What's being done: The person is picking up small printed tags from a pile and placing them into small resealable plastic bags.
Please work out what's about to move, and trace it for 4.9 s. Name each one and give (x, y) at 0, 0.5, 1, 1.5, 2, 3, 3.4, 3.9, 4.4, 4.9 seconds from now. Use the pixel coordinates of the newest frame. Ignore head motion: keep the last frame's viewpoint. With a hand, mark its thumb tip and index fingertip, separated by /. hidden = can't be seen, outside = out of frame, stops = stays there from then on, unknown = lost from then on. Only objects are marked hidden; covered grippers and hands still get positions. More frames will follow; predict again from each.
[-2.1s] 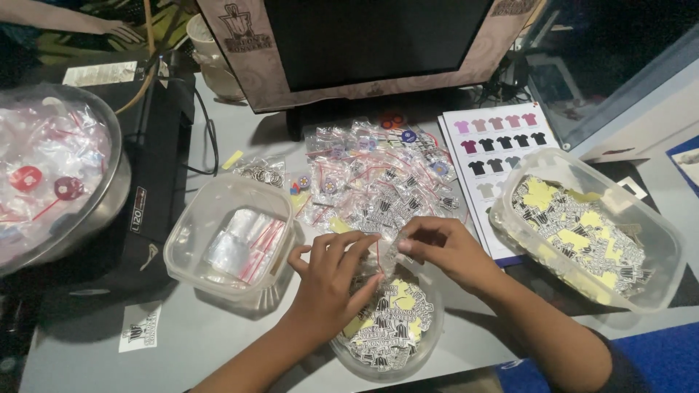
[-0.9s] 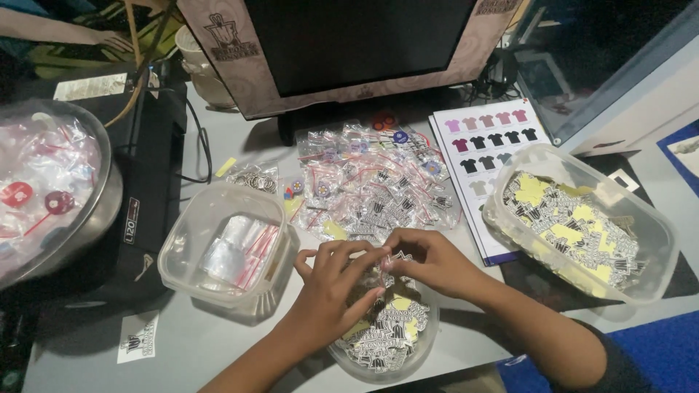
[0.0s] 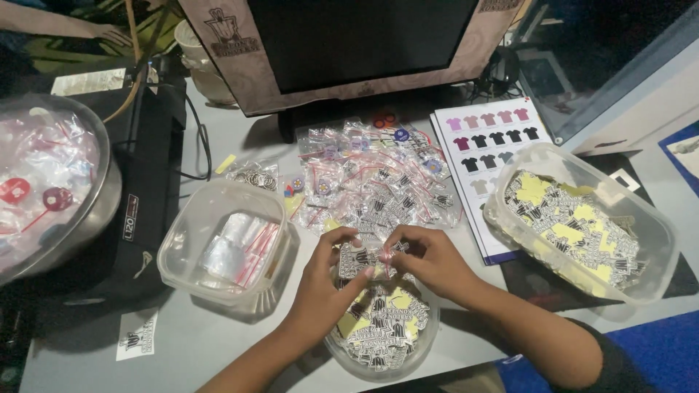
black-and-white printed tag: (383, 258) (377, 261) (380, 264) (379, 263) (384, 261) (364, 257) (369, 260) (364, 263) stops
left hand: (369, 270)/(356, 234) (359, 264)/(356, 243) (371, 267)/(364, 252) (365, 264)/(366, 258) (382, 283)/(376, 250) (372, 285)/(365, 288) (365, 275)/(336, 232) (361, 260)/(351, 271) (364, 262)/(359, 274) (365, 265)/(373, 263)
right hand: (384, 255)/(382, 255) (377, 260)/(377, 260) (374, 266)/(380, 263) (379, 270)/(375, 263) (378, 264)/(380, 264) (380, 273)/(388, 267) (381, 262)/(390, 261) (381, 270)/(378, 268) (381, 274)/(382, 266) (379, 269)/(389, 270)

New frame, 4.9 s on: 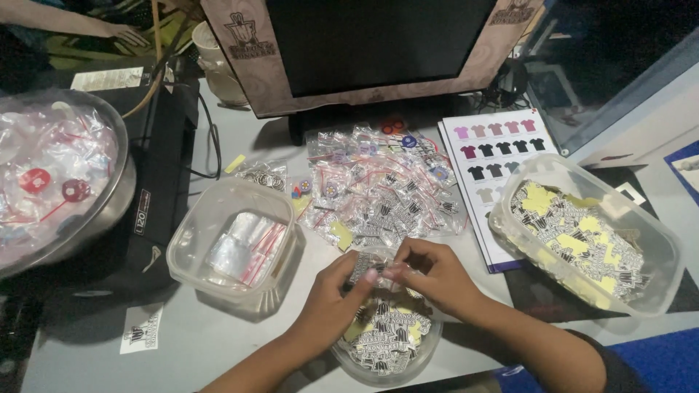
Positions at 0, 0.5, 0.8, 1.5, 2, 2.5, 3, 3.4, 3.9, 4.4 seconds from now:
small clear zip bag with red seal: (374, 269) (369, 252) (368, 254) (384, 247) (379, 240) (379, 240) (379, 240) (379, 240) (379, 240) hidden
black-and-white printed tag: (370, 266) (362, 252) (364, 254) (382, 250) (378, 241) (378, 241) (378, 241) (378, 241) (378, 241) hidden
small clear zip bag with red seal: hidden hidden hidden hidden hidden hidden hidden hidden (279, 214) (376, 245)
left hand: (374, 267)/(380, 266) (348, 248)/(335, 275) (352, 250)/(338, 278) (367, 268)/(360, 248) (310, 273)/(305, 265) (285, 276)/(278, 271) (258, 266)/(256, 235) (241, 262)/(251, 242) (276, 218)/(274, 215) (372, 244)/(366, 249)
right hand: (386, 272)/(396, 274) (406, 252)/(401, 244) (392, 265)/(391, 264) (414, 242)/(421, 214) (405, 184)/(402, 167) (377, 224)/(372, 183) (376, 223)/(372, 185) (399, 197)/(394, 172) (407, 201)/(404, 189) (377, 244)/(382, 243)

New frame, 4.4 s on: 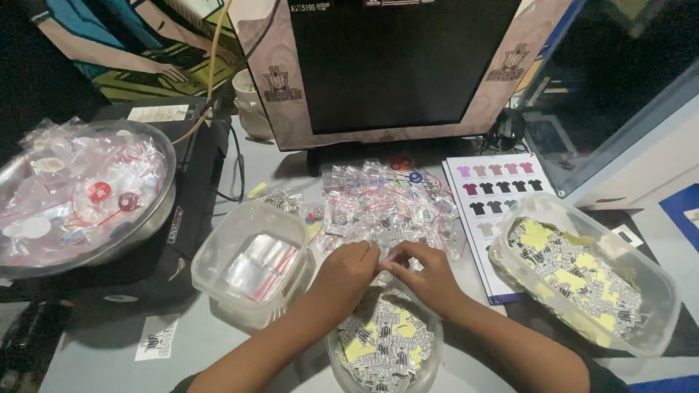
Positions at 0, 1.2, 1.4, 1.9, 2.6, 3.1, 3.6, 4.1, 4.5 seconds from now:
small clear zip bag with red seal: (381, 267) (379, 276) (377, 274) (378, 279) (381, 281) (381, 284) (381, 280) stops
left hand: (378, 266)/(372, 270) (382, 276)/(377, 273) (375, 268)/(370, 268) (379, 285)/(373, 288) (379, 288)/(371, 294) (376, 288)/(366, 297) (380, 282)/(381, 283) (379, 282)/(374, 281) (379, 281)/(373, 279)
right hand: (382, 266)/(387, 266) (383, 265)/(385, 266) (382, 270)/(386, 267) (378, 282)/(380, 280) (381, 286)/(385, 287) (386, 286)/(390, 289) (385, 279)/(385, 280) stops

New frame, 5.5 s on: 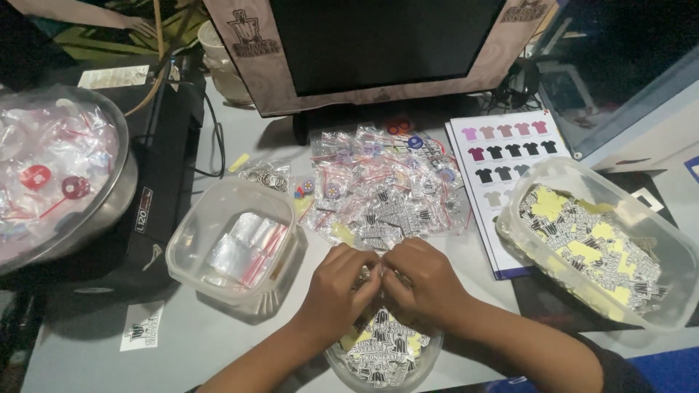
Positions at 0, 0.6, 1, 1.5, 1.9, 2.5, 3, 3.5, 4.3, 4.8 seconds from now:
small clear zip bag with red seal: (379, 273) (370, 257) (367, 247) (363, 244) (367, 249) (364, 255) (364, 261) (374, 245) stops
left hand: (378, 271)/(378, 265) (384, 280)/(363, 247) (353, 240)/(350, 247) (340, 233)/(349, 247) (383, 275)/(358, 221) (380, 272)/(368, 237) (379, 273)/(369, 247) (352, 241)/(353, 245) (344, 240)/(351, 230) (361, 257)/(340, 213)
right hand: (385, 268)/(389, 275) (387, 252)/(386, 247) (388, 246)/(384, 246) (389, 246)/(384, 245) (388, 253)/(383, 250) (387, 258)/(385, 251) (379, 274)/(374, 255) (400, 242)/(397, 243) (393, 246)/(393, 242) (397, 249)/(392, 247)

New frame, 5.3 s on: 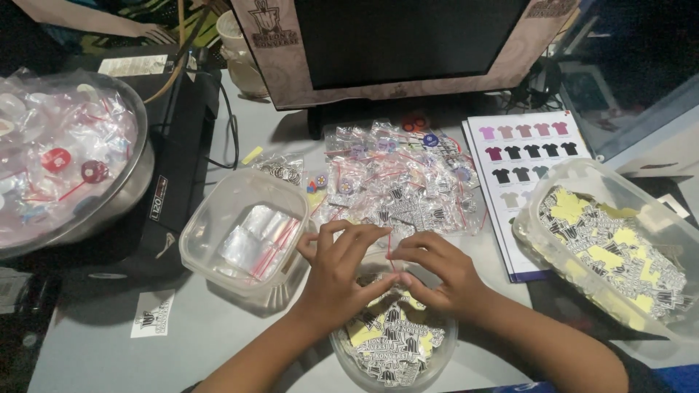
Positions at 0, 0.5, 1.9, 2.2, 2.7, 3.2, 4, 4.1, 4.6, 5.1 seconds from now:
small clear zip bag with red seal: (380, 257) (380, 257) (388, 242) (391, 243) (390, 247) (385, 255) (379, 256) stops
left hand: (398, 276)/(389, 233) (394, 266)/(383, 238) (383, 259)/(379, 255) (383, 256)/(377, 254) (377, 244)/(373, 262) (401, 273)/(390, 234) (399, 266)/(384, 237) (398, 266)/(384, 238) (398, 266)/(382, 247) (393, 266)/(381, 250)
right hand: (403, 273)/(392, 257) (394, 271)/(389, 252) (405, 246)/(411, 248) (407, 247)/(406, 248) (413, 237)/(405, 243) (410, 261)/(394, 258) stops

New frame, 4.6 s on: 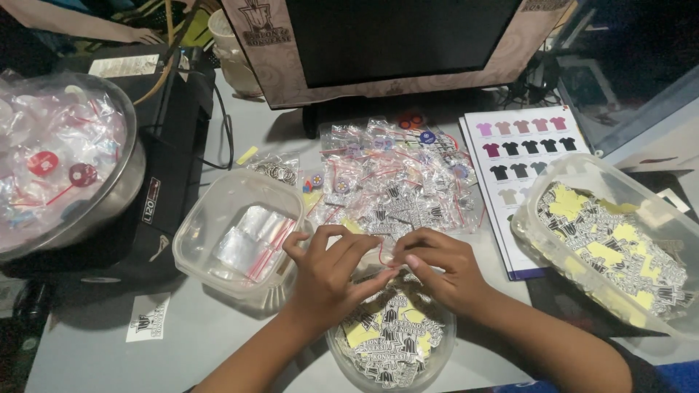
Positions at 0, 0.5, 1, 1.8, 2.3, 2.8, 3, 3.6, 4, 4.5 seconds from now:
small clear zip bag with red seal: (375, 259) (375, 261) (375, 268) (372, 252) (372, 275) (372, 278) (372, 275) (372, 266) (376, 267) (380, 271)
left hand: (394, 267)/(377, 247) (389, 267)/(376, 250) (392, 275)/(383, 247) (382, 264)/(372, 234) (387, 296)/(379, 260) (393, 302)/(384, 263) (390, 294)/(383, 262) (386, 286)/(376, 255) (387, 283)/(379, 255) (388, 280)/(382, 254)
right hand: (407, 259)/(390, 261) (406, 259)/(389, 263) (394, 273)/(376, 265) (400, 260)/(402, 264) (390, 293)/(390, 290) (408, 263)/(421, 262) (415, 268)/(426, 266) (412, 261)/(414, 268) (405, 270)/(404, 266) (400, 277)/(398, 271)

